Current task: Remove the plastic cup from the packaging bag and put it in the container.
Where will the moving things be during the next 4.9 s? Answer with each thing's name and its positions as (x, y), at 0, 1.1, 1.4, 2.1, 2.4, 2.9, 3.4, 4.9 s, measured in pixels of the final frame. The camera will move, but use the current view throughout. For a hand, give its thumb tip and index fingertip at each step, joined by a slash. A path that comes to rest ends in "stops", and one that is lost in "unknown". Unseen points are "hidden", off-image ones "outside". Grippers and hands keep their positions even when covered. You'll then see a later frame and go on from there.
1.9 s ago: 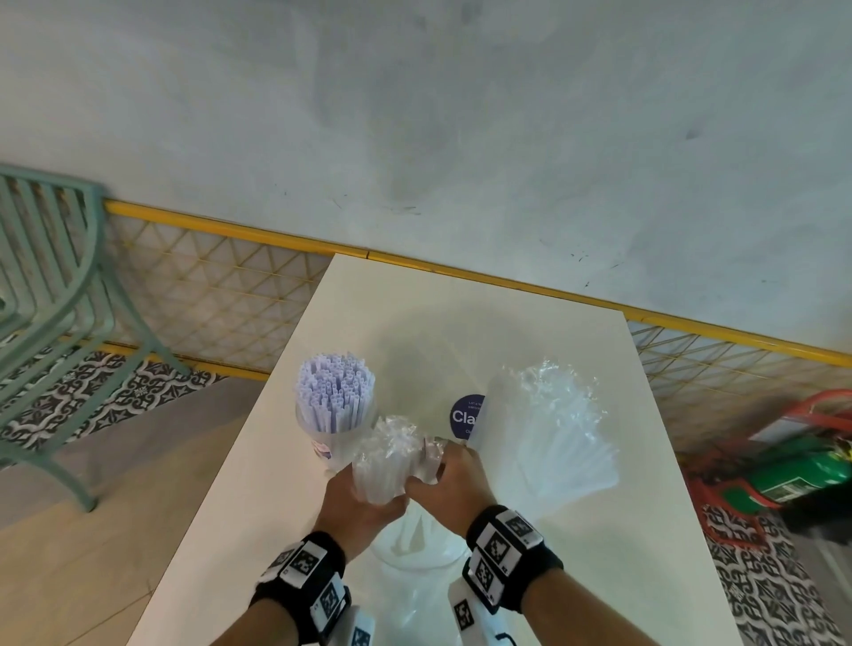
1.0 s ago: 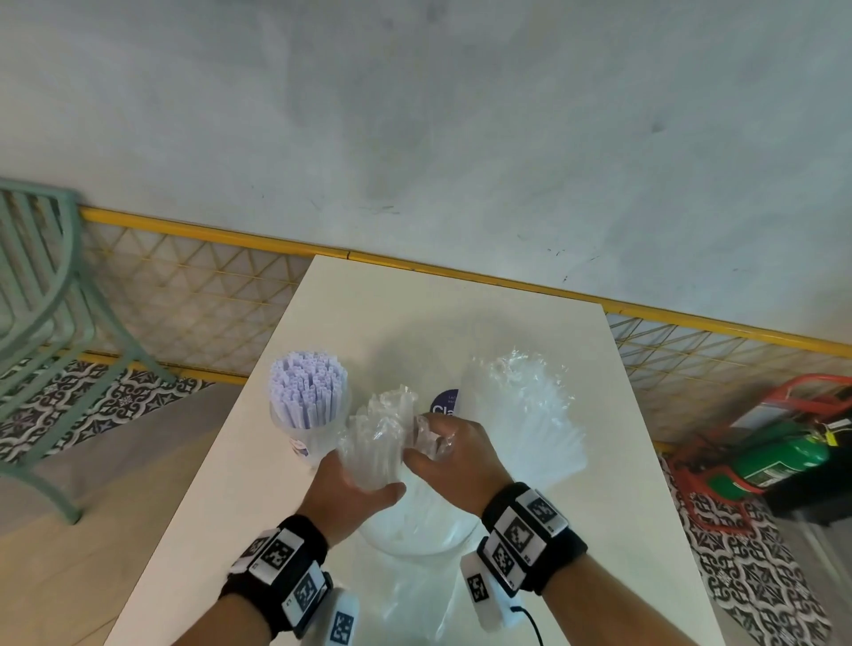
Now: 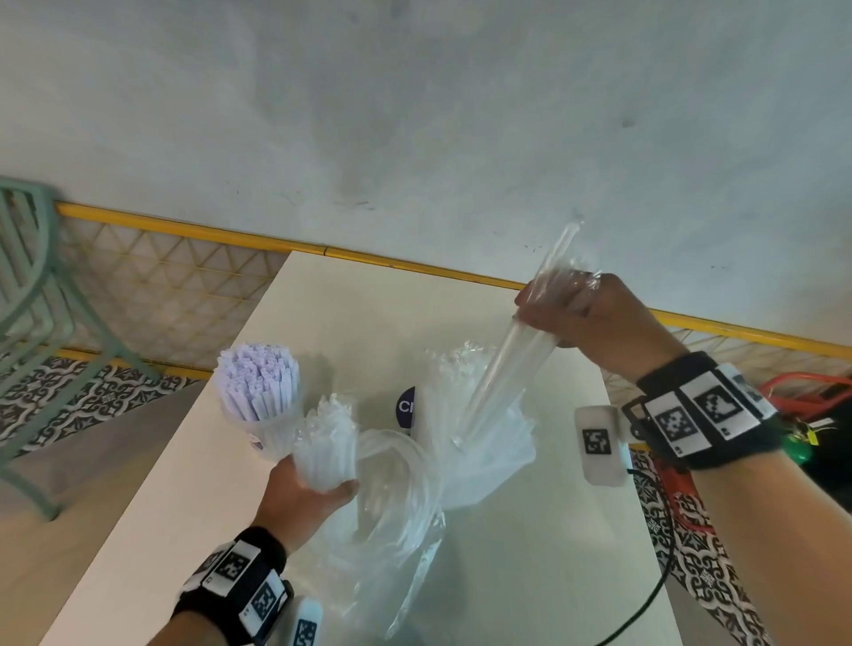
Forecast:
bundle of clear wrapped straws: (326, 449) (329, 451) (330, 452) (329, 446) (327, 449) (324, 452) (317, 447) (298, 449)
handful of clear wrapped straws: (522, 340) (549, 339) (492, 392) hidden hidden hidden hidden hidden
left hand: (357, 485)/(336, 465) (359, 489)/(337, 470) (358, 486)/(338, 468) (358, 483)/(339, 463) (355, 486)/(338, 463) (353, 491)/(334, 468) (346, 485)/(327, 458) (327, 480)/(322, 455)
right hand: (523, 311)/(523, 312) (542, 313)/(540, 306) (474, 410)/(478, 402) (454, 421)/(440, 387) (457, 458)/(456, 397) (445, 468)/(438, 376) (419, 397)/(434, 368) (321, 449)/(336, 428)

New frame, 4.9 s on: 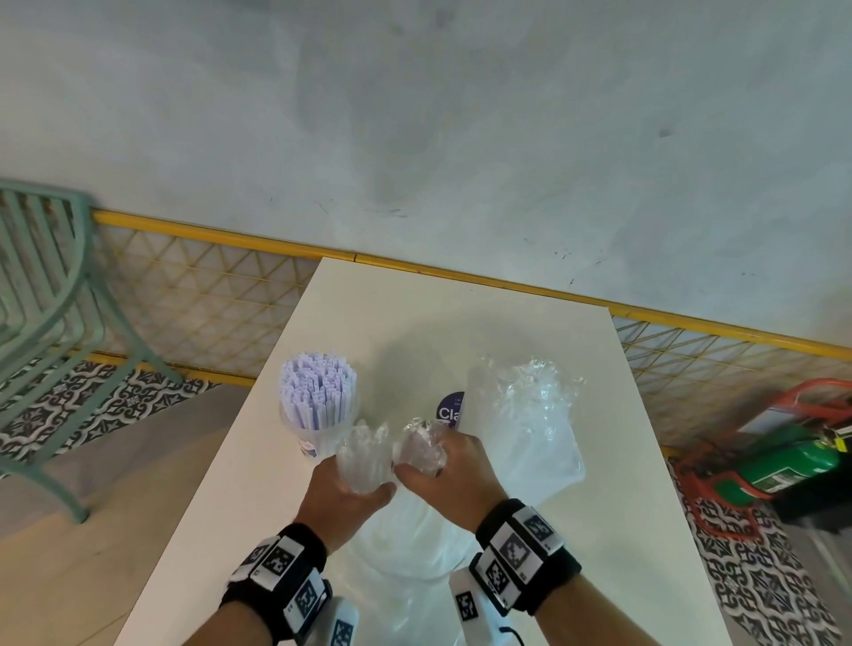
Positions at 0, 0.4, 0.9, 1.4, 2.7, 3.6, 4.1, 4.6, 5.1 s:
bundle of clear wrapped straws: (363, 458) (366, 460) (373, 461) (374, 460) (379, 462) (372, 463) (363, 473) (361, 481) (358, 473)
handful of clear wrapped straws: (418, 449) (534, 393) (566, 378) (523, 420) hidden hidden hidden hidden hidden
left hand: (395, 490)/(386, 464) (391, 491)/(383, 469) (397, 492)/(390, 471) (397, 489)/(387, 468) (403, 493)/(391, 471) (410, 490)/(389, 458) (407, 508)/(401, 465) (401, 505)/(399, 474) (387, 492)/(392, 476)
right hand: (393, 459)/(403, 437) (532, 355)/(537, 348) (565, 334)/(566, 326) (500, 440)/(509, 401) (489, 449)/(493, 390) (432, 452)/(417, 402) (374, 500)/(382, 457) (376, 500)/(387, 472) (391, 471)/(403, 463)

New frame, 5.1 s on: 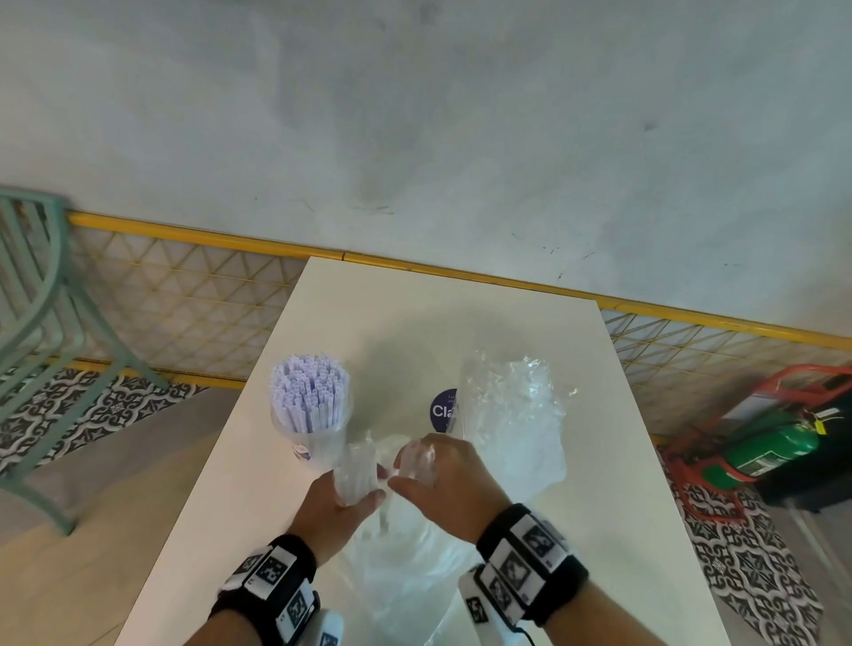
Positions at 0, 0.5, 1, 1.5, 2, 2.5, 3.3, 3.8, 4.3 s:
bundle of clear wrapped straws: (354, 476) (363, 472) (363, 472) (365, 472) (363, 472) (365, 474) (344, 491) (354, 484) (360, 485)
handful of clear wrapped straws: (417, 464) (554, 382) (519, 425) hidden hidden hidden hidden hidden hidden
handful of clear wrapped straws: hidden hidden hidden hidden hidden hidden (402, 480) (528, 420) (519, 415)
right hand: (388, 472)/(399, 464) (531, 365)/(567, 388) (492, 454)/(500, 421) (481, 431)/(489, 356) (476, 430)/(482, 379) (470, 433)/(467, 384) (375, 500)/(377, 482) (523, 392)/(529, 400) (492, 437)/(501, 426)

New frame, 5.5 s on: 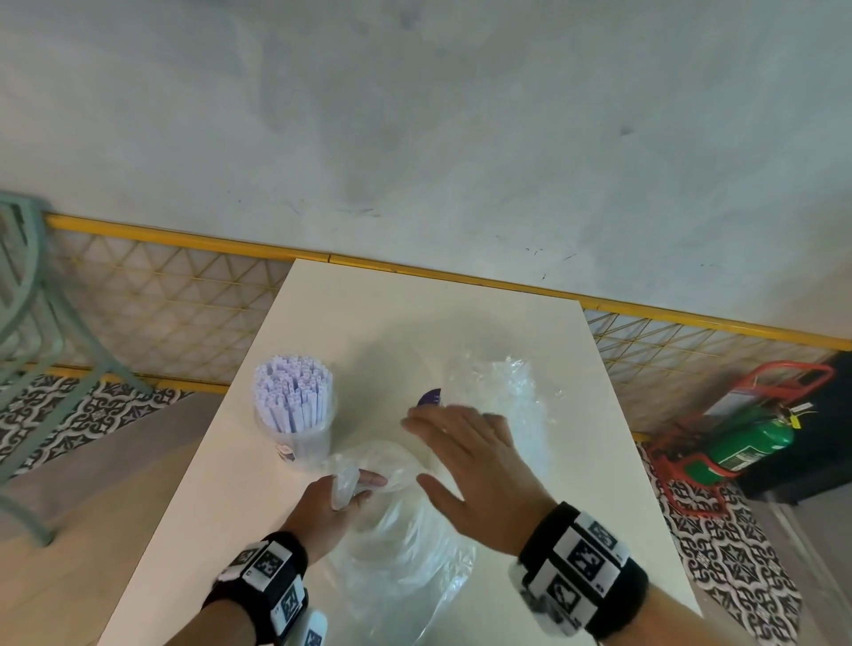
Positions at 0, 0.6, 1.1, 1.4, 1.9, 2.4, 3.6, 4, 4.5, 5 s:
bundle of clear wrapped straws: (343, 485) (361, 498) (513, 393) (530, 385) hidden hidden hidden hidden hidden hidden
left hand: (367, 497)/(387, 488) (393, 540)/(372, 490) (446, 472)/(444, 414) (479, 468)/(474, 407) (468, 466)/(465, 406) (471, 462)/(453, 398) (470, 463)/(453, 406) (472, 463)/(454, 410) (467, 463)/(459, 410) (464, 461)/(458, 417)
right hand: (415, 480)/(405, 423) (355, 507)/(353, 488) (514, 369)/(536, 376) (530, 364)/(543, 364) (476, 443)/(478, 366) (454, 416)/(455, 384) (459, 423)/(470, 358) (468, 436)/(477, 365) (460, 404)/(470, 370) (461, 440)/(475, 363)

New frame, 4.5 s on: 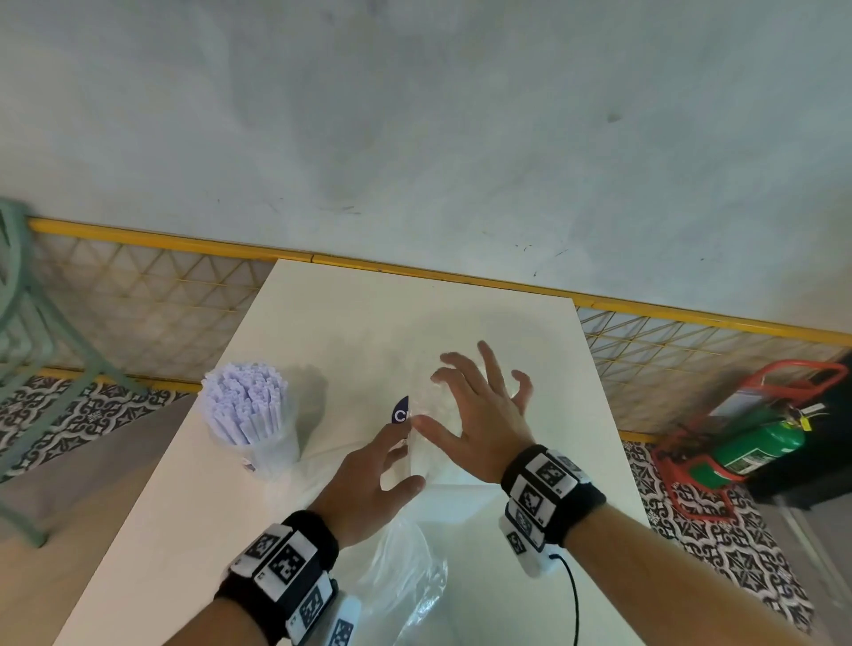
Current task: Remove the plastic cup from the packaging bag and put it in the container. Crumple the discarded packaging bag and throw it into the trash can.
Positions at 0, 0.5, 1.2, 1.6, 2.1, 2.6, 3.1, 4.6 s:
large translucent packaging bag: (389, 553) (389, 553) (389, 553) (389, 553) (285, 507) (327, 417) (390, 399) (505, 378)
left hand: (423, 478)/(418, 421) (421, 476)/(416, 428) (399, 485)/(404, 431) (379, 572)/(373, 525) (265, 458)/(256, 456) (190, 314)/(244, 348) (221, 309)/(180, 294) (500, 385)/(459, 228)
right hand: (415, 416)/(433, 377) (414, 455)/(438, 370) (444, 567)/(420, 545) (411, 577)/(399, 557) (398, 467)/(413, 426) (376, 450)/(424, 389) (576, 407)/(553, 341) (576, 414)/(636, 306)

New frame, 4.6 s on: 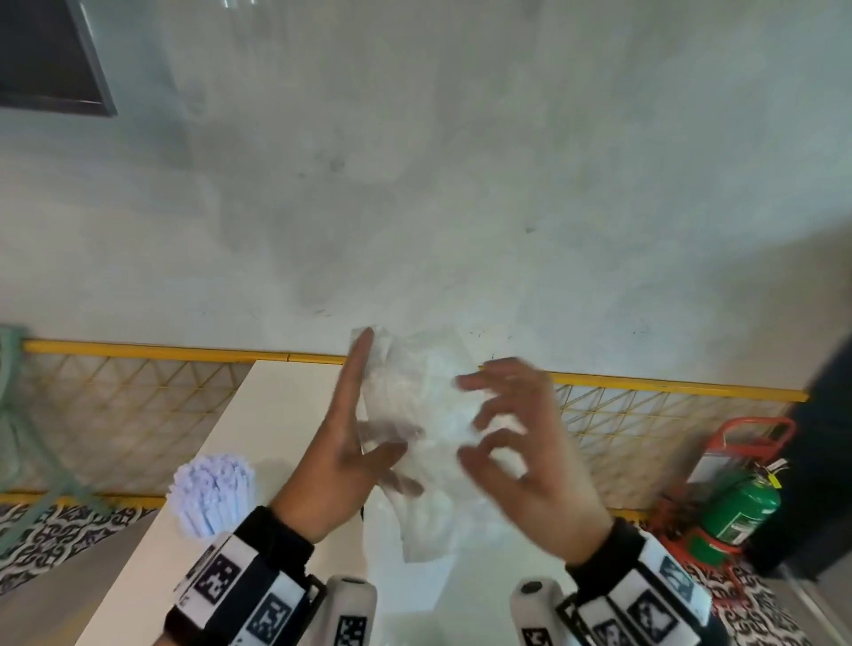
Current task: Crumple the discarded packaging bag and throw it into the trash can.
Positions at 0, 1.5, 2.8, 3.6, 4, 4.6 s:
large translucent packaging bag: (426, 440) (428, 476) outside outside (244, 636) (347, 589)
small clear plastic bag: outside outside outside (412, 586) (418, 575) (429, 499)
left hand: (412, 442)/(366, 328) (416, 446)/(442, 437) (275, 643)/(300, 637) (220, 602)/(287, 555) (241, 613)/(315, 580) (330, 580)/(384, 535)
right hand: (461, 455)/(483, 370) (488, 474)/(438, 467) (362, 626)/(382, 535) (465, 566)/(449, 572) (473, 531)/(469, 549) (434, 560)/(442, 502)

